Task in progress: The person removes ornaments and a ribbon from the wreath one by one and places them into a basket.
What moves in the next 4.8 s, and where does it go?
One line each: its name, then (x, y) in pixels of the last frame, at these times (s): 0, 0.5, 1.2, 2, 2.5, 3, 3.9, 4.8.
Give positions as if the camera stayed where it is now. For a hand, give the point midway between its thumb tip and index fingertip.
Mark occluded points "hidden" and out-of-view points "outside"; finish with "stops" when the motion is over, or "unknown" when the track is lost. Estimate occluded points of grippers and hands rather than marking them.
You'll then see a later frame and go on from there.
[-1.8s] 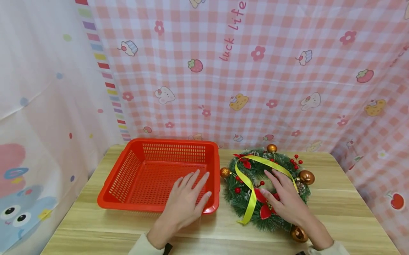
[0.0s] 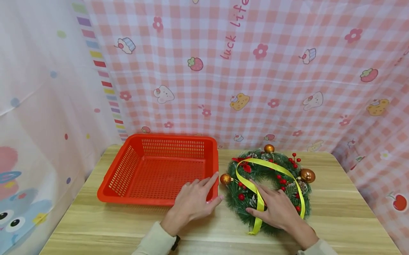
small gold ball ornament: (226, 178) (228, 184) (228, 185) (232, 191) (233, 191) (235, 191) (236, 193) (239, 193)
left hand: (219, 182) (219, 181) (220, 181) (219, 180) (226, 182) (242, 182) (240, 185) (245, 184)
right hand: (245, 191) (249, 195) (247, 187) (254, 193) stops

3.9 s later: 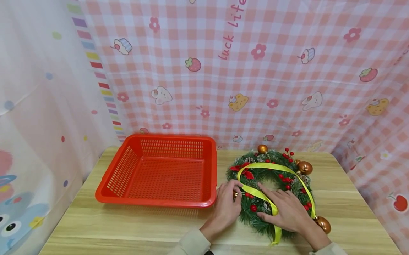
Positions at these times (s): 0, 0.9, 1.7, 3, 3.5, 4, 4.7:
small gold ball ornament: (235, 194) (238, 194) hidden (238, 201) (197, 179) (178, 173) (179, 173)
left hand: (239, 187) (244, 185) (250, 191) (249, 192) (211, 169) (190, 163) (190, 164)

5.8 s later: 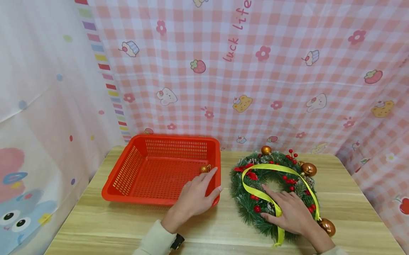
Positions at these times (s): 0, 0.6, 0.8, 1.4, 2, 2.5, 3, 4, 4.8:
small gold ball ornament: (266, 150) (264, 151) (262, 151) (262, 151) (262, 151) (260, 151) (248, 153) (238, 164) (239, 164)
right hand: (257, 196) (257, 199) (259, 200) (244, 176) (240, 174) (238, 176) (234, 186) (244, 203) (235, 177)

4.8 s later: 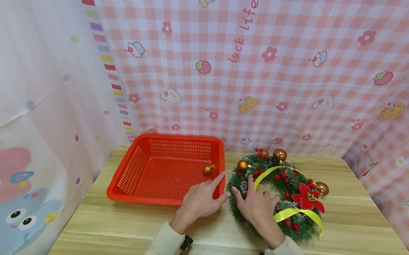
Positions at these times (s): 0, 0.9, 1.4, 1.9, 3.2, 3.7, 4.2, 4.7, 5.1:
small gold ball ornament: (243, 165) (239, 171) (238, 181) (243, 191) (248, 191) (250, 188) (249, 182) (251, 179) (253, 176)
left hand: (225, 180) (225, 180) (226, 180) (226, 180) (255, 180) (252, 180) (250, 175) (255, 173) (257, 171)
right hand: (239, 179) (241, 188) (245, 197) (254, 203) (259, 201) stops

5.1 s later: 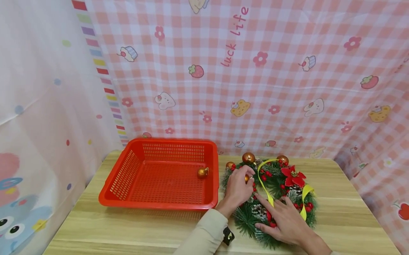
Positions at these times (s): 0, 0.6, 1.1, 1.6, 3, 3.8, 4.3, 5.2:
small gold ball ornament: (247, 178) (248, 178) hidden hidden hidden hidden (222, 169) (190, 172)
left hand: (251, 173) (252, 174) (252, 175) (253, 175) (249, 179) (243, 169) (230, 165) (199, 168)

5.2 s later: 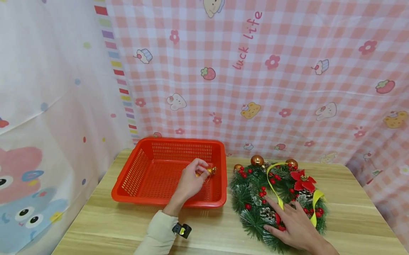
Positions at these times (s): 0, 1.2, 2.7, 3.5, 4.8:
small gold ball ornament: (199, 172) (193, 195) hidden hidden hidden
left hand: (208, 168) (201, 171) (226, 179) stops
right hand: (260, 207) (261, 207) (264, 209) (253, 186) (241, 194)

